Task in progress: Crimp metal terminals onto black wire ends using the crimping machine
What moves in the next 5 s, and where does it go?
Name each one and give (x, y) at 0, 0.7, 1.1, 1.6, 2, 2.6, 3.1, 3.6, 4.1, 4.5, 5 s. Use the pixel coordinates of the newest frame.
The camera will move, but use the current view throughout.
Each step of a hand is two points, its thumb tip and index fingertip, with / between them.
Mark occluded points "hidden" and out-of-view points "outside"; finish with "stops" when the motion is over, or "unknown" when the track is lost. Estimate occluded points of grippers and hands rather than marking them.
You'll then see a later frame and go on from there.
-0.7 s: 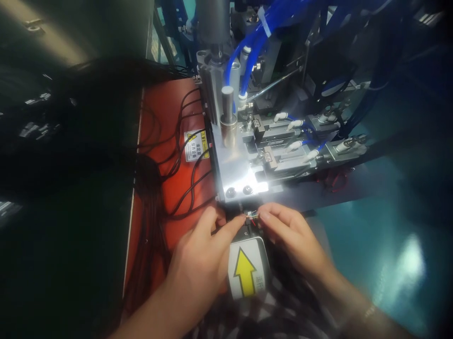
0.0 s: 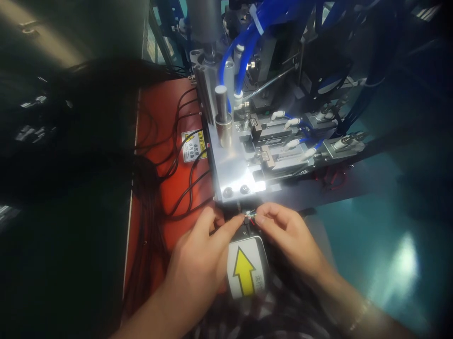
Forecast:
right hand: (253, 216)/(258, 226) (255, 212)/(259, 220) (255, 211)/(259, 219) (255, 211)/(258, 221) (254, 216)/(257, 225) (256, 215)/(259, 223) (251, 208)/(258, 222) (254, 208)/(257, 218) (251, 208)/(258, 225) (253, 225)/(255, 233) (258, 217)/(261, 224)

